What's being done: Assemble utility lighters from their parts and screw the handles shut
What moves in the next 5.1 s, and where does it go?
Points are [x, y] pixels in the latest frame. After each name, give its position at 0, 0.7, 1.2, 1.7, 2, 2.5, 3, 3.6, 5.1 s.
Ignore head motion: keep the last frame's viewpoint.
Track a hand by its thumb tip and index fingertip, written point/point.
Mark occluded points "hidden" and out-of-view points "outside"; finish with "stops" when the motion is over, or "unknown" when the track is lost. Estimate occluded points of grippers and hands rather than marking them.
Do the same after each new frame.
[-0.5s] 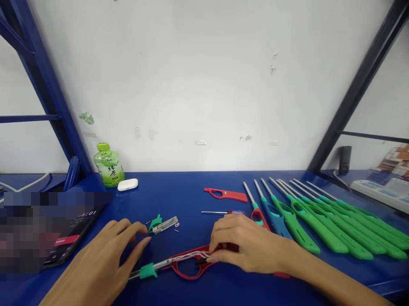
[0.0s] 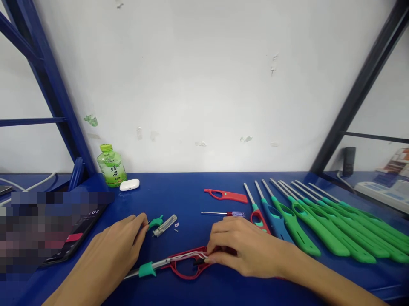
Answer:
metal nozzle tube with green collar: [146, 270] [99, 286] [103, 283] [103, 283] [106, 284] [106, 287] [99, 290] [103, 288] [108, 283]
green plastic trigger: [155, 223] [187, 261] [189, 259] [189, 262] [191, 264] [191, 261] [189, 262] [191, 262] [193, 257]
left hand: [144, 222]/[143, 236] [153, 265]/[173, 266] [170, 261]/[178, 261] [175, 261]/[178, 271] [177, 262]/[181, 269] [176, 264]/[183, 264] [170, 262]/[177, 259] [176, 260]/[178, 259] [184, 255]/[180, 259]
right hand: [204, 264]/[207, 263] [206, 255]/[208, 256] [206, 254]/[208, 256] [205, 255]/[207, 255] [205, 260]/[205, 259] [205, 266]/[206, 262] [203, 265]/[207, 262] [201, 266]/[204, 260] [204, 257]/[203, 254]

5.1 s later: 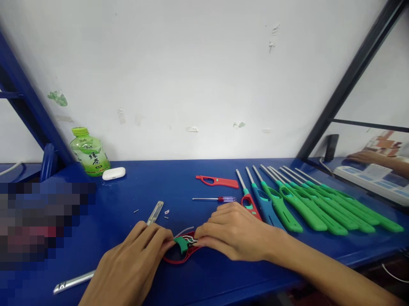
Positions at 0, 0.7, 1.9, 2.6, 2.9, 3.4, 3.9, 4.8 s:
left hand: [172, 242]/[170, 245] [166, 240]/[172, 246] [153, 245]/[173, 249] [181, 250]/[179, 249] [183, 252]/[179, 252] [183, 251]/[180, 250] [182, 251]/[180, 249] [181, 251]/[177, 251]
right hand: [194, 242]/[194, 238] [200, 237]/[197, 232] [196, 245]/[201, 242] [195, 243]/[201, 242] [195, 244]/[201, 242] [194, 245]/[204, 244] [194, 245]/[202, 246] [191, 250]/[198, 243]

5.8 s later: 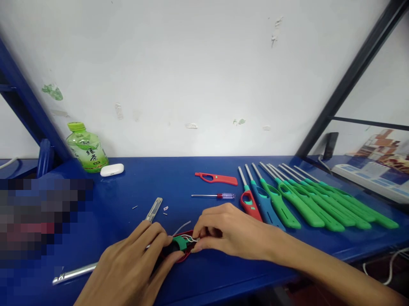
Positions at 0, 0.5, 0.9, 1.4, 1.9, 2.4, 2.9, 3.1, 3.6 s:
metal nozzle tube with green collar: [88, 269] [88, 269] [88, 269] [90, 269] [90, 268] [91, 268] [90, 269] [84, 274] [130, 259]
clear fuel cartridge: [154, 210] [154, 210] [154, 210] [154, 210] [154, 210] [154, 210] [154, 210] [151, 213] [155, 192]
left hand: [180, 248]/[174, 250] [179, 248]/[174, 253] [181, 251]/[177, 250] [183, 251]/[179, 249] [185, 256]/[180, 249] [186, 256]/[179, 248] [184, 257]/[178, 250] [179, 252]/[176, 244] [120, 219]/[126, 211]
right hand: [190, 253]/[194, 246] [188, 251]/[198, 248] [189, 259]/[200, 250] [191, 233]/[182, 227] [196, 231]/[183, 237] [196, 234]/[186, 243] [189, 202]/[172, 204] [171, 199]/[151, 206] [165, 194]/[162, 191]

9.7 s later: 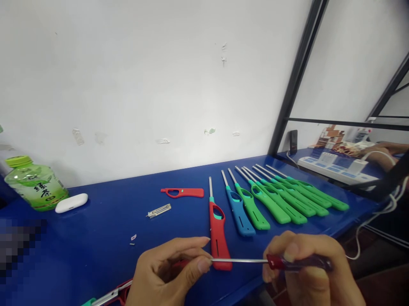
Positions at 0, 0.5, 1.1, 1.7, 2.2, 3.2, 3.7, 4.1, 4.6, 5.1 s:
small screwdriver with red and purple handle: hidden [269, 253] [245, 237] [242, 231] [240, 230] [241, 229] [241, 230] [239, 235] [226, 244] [228, 230]

